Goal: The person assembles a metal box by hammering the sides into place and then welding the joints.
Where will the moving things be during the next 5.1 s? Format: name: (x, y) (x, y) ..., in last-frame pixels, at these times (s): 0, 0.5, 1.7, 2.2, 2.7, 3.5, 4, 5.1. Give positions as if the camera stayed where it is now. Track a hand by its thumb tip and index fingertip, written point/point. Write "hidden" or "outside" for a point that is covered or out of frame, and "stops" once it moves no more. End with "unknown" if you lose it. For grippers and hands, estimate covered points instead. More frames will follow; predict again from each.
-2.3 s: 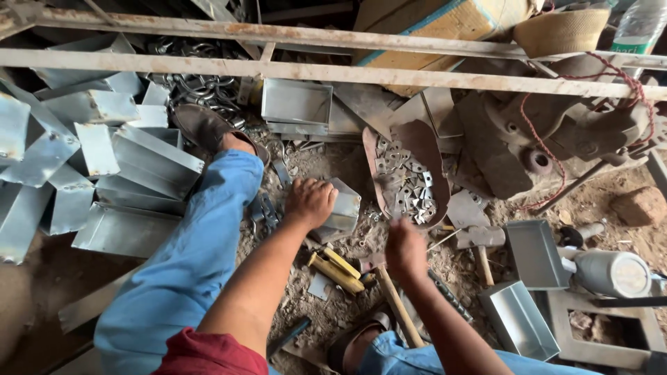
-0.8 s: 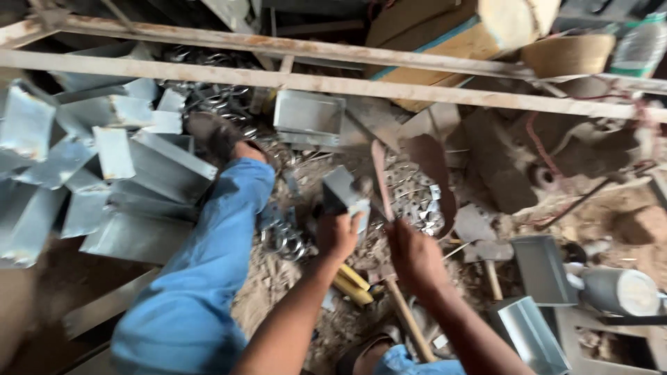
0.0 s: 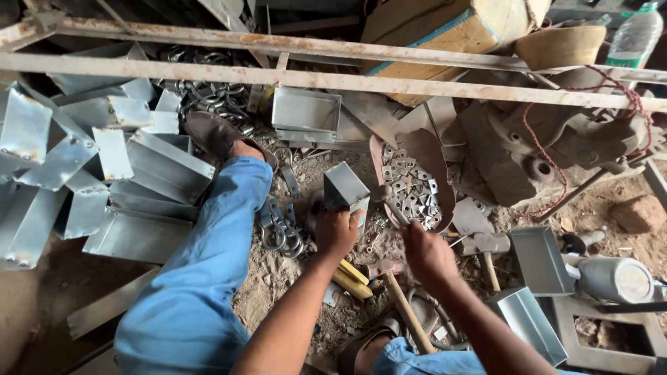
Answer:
open sheet-metal box: (346, 193) (364, 207) (342, 210) stops
small metal-handled hammer: (395, 211) (457, 280) hidden (471, 297) stops
large wooden-handled hammer with reddish head: (401, 302) (401, 302) (401, 302) (401, 302) (399, 294) (398, 294) (397, 289) (423, 253)
dark steel chisel: (311, 338) (311, 338) (311, 338) (311, 338) (311, 338) (325, 314) (333, 300) (336, 202)
black and yellow welding electrode holder: (476, 303) (476, 303) (441, 283) (445, 289) stops
left hand: (361, 211)/(352, 223) (341, 216)/(347, 210) (320, 226)/(323, 222) (295, 258)/(289, 251) (283, 255)/(285, 252) (307, 315)/(305, 318) (331, 286)/(331, 275) (340, 203)/(334, 197)
right hand: (406, 230)/(410, 241) (462, 292)/(476, 294) (448, 281)/(450, 275) (403, 297)/(402, 287) (398, 305)/(400, 283) (398, 306)/(403, 280) (403, 304)/(408, 294) (416, 286)/(421, 269)

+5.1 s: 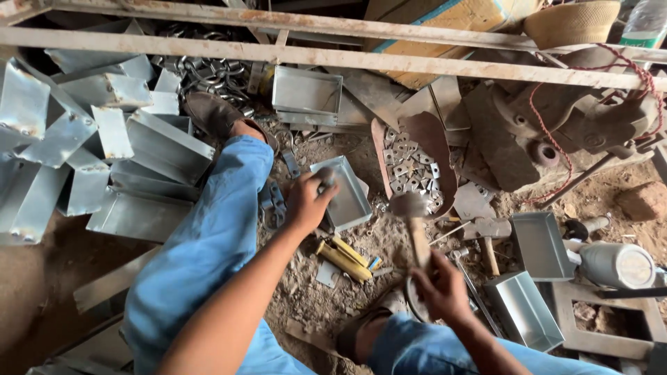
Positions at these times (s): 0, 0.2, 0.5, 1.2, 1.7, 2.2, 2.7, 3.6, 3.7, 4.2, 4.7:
open sheet-metal box: (343, 194) (343, 194) (343, 194) (343, 194) (343, 194) (343, 194) (343, 194) (316, 219) (311, 226) (332, 216) (329, 214)
large wooden-handled hammer with reddish head: (417, 237) (426, 219) (425, 232) (410, 174) (367, 174) (394, 248) (385, 266) (392, 252) stops
dark steel chisel: (324, 182) (337, 170) (338, 176) (341, 182) (342, 185) (312, 177) (319, 200) hidden hidden hidden hidden
left hand: (337, 188)/(332, 183) (347, 176)/(339, 178) (348, 184)/(338, 178) (350, 186)/(339, 180) (350, 188)/(339, 181) (324, 168)/(312, 179) (326, 204)/(317, 215) (300, 241)/(349, 204) (298, 237)/(343, 200) (322, 234)/(354, 209) (333, 223)/(357, 209)
right hand: (411, 270)/(417, 254) (425, 255)/(423, 251) (417, 266)/(420, 261) (422, 221)/(417, 226) (386, 218)/(397, 232) (406, 281)/(416, 294) (398, 293)/(404, 276) (380, 277)/(383, 270) (382, 278)/(382, 267) (386, 280)/(384, 268) (387, 282)/(387, 273)

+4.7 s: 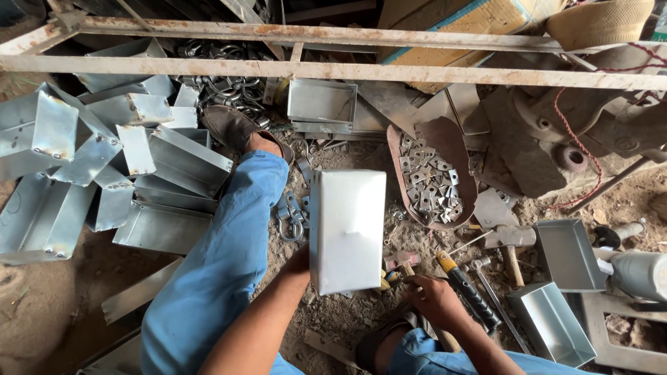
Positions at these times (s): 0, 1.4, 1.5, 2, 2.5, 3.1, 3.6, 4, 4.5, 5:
open sheet-metal box: (347, 231) (357, 199) stops
large wooden-handled hammer with reddish head: (411, 275) (411, 275) (411, 275) (411, 275) (405, 271) (399, 217) (401, 186) (348, 172) (398, 198) (558, 182)
dark steel chisel: hidden (319, 176) (333, 165) (352, 180) (350, 178) (354, 185) (357, 182) (360, 189) (339, 171) (351, 179)
black and yellow welding electrode holder: (465, 289) (453, 270) (454, 271) (456, 278) (456, 286) stops
left hand: (351, 241)/(376, 226) (330, 173)/(334, 179) (346, 168)/(347, 177) (364, 183)/(361, 179) (361, 185)/(352, 178) (364, 189)/(354, 184) (365, 184)/(355, 181) (366, 193)/(357, 190) (351, 177)/(342, 175) (361, 186)/(353, 181)
right hand: (406, 293)/(405, 283) (446, 290)/(466, 268) (447, 294)/(470, 273) (456, 303)/(482, 279) (418, 308)/(429, 292) (440, 277)/(438, 277) (454, 233)/(456, 254) (406, 221)/(417, 243) (488, 236)/(475, 261) (571, 233)/(541, 238)

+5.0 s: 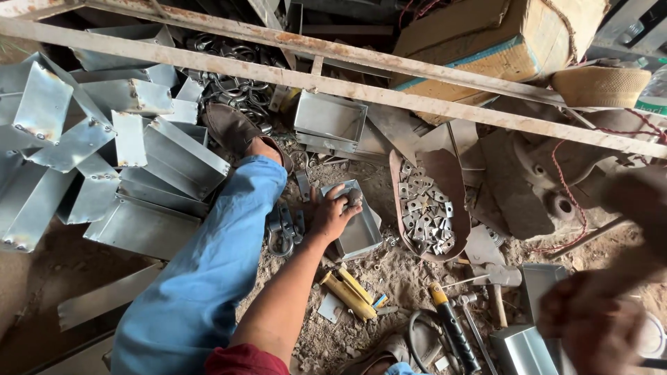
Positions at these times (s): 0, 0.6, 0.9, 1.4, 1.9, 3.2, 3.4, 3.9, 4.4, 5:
large wooden-handled hammer with reddish head: (631, 255) (459, 239) (413, 235) (580, 248) (582, 264) (409, 203) (396, 230) (489, 208) (400, 230) (407, 302)
dark steel chisel: (352, 200) (352, 202) (353, 195) (349, 199) (352, 198) (354, 195) (352, 191) (350, 197) (348, 202) (340, 182)
left hand: (361, 209)/(353, 202) (359, 208)/(354, 199) (359, 205)/(352, 192) (357, 208)/(347, 201) (358, 208)/(351, 198) (359, 205)/(352, 196) (360, 201)/(355, 189) (357, 206)/(350, 198) (353, 214)/(346, 205) (350, 187)/(343, 182)
right hand: (576, 288)/(542, 288) (408, 252)/(425, 256) (413, 269)/(410, 279) (555, 293)/(526, 289) (455, 235)/(455, 254) (390, 238)/(401, 260) (394, 264)/(399, 287) (480, 242)/(459, 262) (402, 261)/(401, 287) (408, 332)/(425, 356)

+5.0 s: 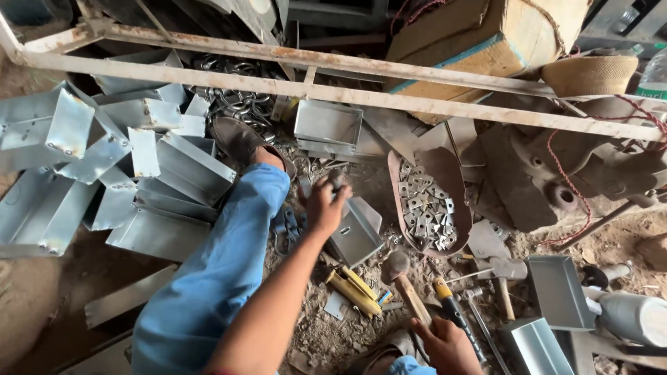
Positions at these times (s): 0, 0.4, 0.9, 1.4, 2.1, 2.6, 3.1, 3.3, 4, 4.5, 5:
open sheet-metal box: (351, 231) (351, 231) (351, 231) (351, 231) (351, 231) (351, 231) (349, 214) stops
large wooden-handled hammer with reddish head: (409, 292) (377, 326) (365, 340) (371, 336) (371, 336) (371, 336) (371, 336) (371, 336) (358, 338) (386, 288) (387, 211)
dark steel chisel: (337, 182) (295, 316) (297, 333) stops
left hand: (348, 187)/(342, 183) (306, 306)/(294, 296) (288, 268)/(292, 241) (305, 234)/(298, 235) (349, 186)/(340, 178) (334, 184)/(327, 189) (333, 194)/(326, 197) stops
right hand: (416, 323)/(435, 346) (402, 350)/(392, 330) (383, 354)/(390, 341) (375, 329)/(388, 319) (339, 223)/(354, 215) (340, 221)/(349, 210) (345, 224)/(344, 203) (345, 223)/(345, 200) (384, 351)/(385, 340) (405, 310)/(412, 324) (393, 223)/(394, 239)

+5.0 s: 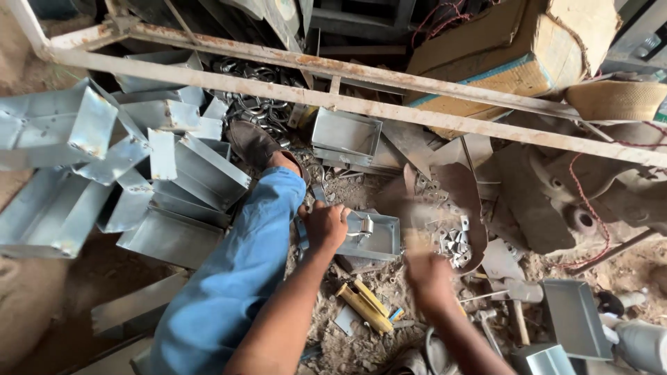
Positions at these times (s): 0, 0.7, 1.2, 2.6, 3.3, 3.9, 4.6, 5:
open sheet-metal box: (367, 235) (365, 231) (361, 229) (365, 232) (367, 233) (364, 230) (347, 239) (345, 238)
large wooden-handled hammer with reddish head: (417, 234) (532, 212) (395, 220) (391, 236) (390, 296) (387, 334) (383, 374) (383, 374)
left hand: (346, 211)/(341, 214) (341, 209)/(338, 210) (339, 207)/(334, 214) (344, 217)/(345, 225) (358, 211)/(347, 216) (397, 242)/(391, 246) (305, 213)/(310, 227) (304, 216)/(309, 227)
right hand: (409, 244)/(409, 259) (496, 239)/(482, 236) (401, 247)/(406, 264) (392, 257)/(399, 272) (401, 321)/(407, 327) (373, 368)/(379, 352) (423, 337)/(424, 323) (460, 348)/(473, 340)

